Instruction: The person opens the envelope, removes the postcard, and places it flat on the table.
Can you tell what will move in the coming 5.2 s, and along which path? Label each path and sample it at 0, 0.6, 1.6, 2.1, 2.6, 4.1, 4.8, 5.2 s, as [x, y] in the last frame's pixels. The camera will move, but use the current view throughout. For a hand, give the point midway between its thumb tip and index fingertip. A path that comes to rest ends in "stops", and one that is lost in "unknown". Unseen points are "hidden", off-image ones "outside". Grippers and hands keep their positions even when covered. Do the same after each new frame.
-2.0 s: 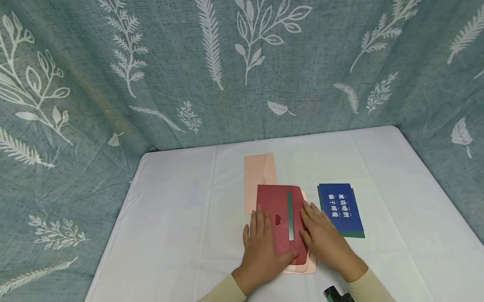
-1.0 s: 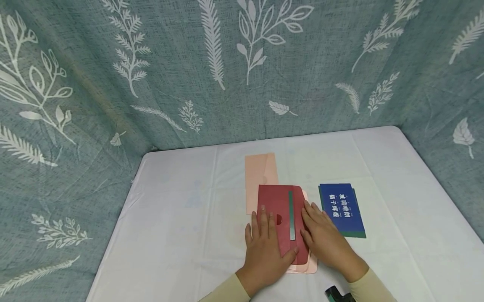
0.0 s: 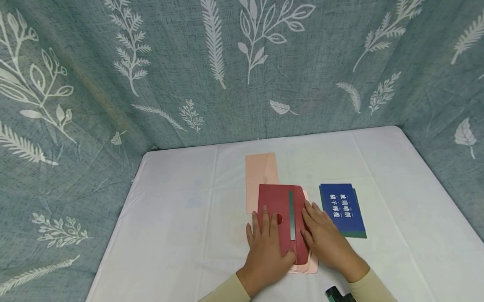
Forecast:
right hand: [290, 217] [290, 217] [281, 220] [281, 223] [281, 226] [280, 229] [283, 226] [285, 226]

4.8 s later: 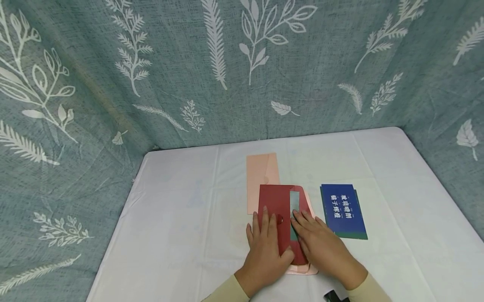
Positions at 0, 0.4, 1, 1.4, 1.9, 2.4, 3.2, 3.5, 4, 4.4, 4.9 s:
right hand: [283, 227] [286, 227] [290, 224] [293, 223] [296, 222] [300, 220] [303, 213] [310, 202] [313, 199] [307, 204] [302, 210]

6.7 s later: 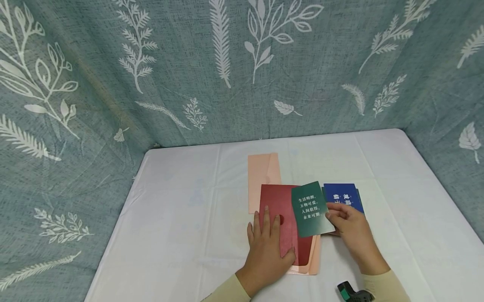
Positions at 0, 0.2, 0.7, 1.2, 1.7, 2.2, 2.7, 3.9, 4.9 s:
green postcard with white text: [312, 209] [313, 208] [316, 203] [325, 199] [337, 196] [346, 196] [347, 199] [345, 203] [345, 203]
right hand: [314, 207] [316, 206] [321, 202] [330, 198] [341, 198] [350, 197] [351, 199] [361, 198] [314, 201]

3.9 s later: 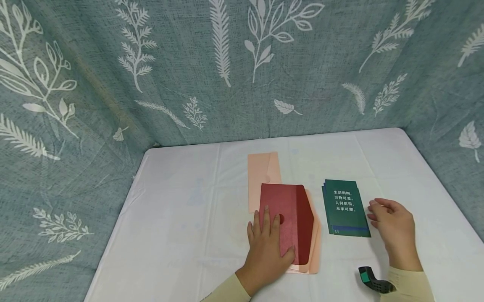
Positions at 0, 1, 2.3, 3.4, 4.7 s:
left hand: [275, 227] [275, 228] [275, 228] [269, 220] [216, 188]
right hand: [361, 198] [314, 201] [289, 219] stops

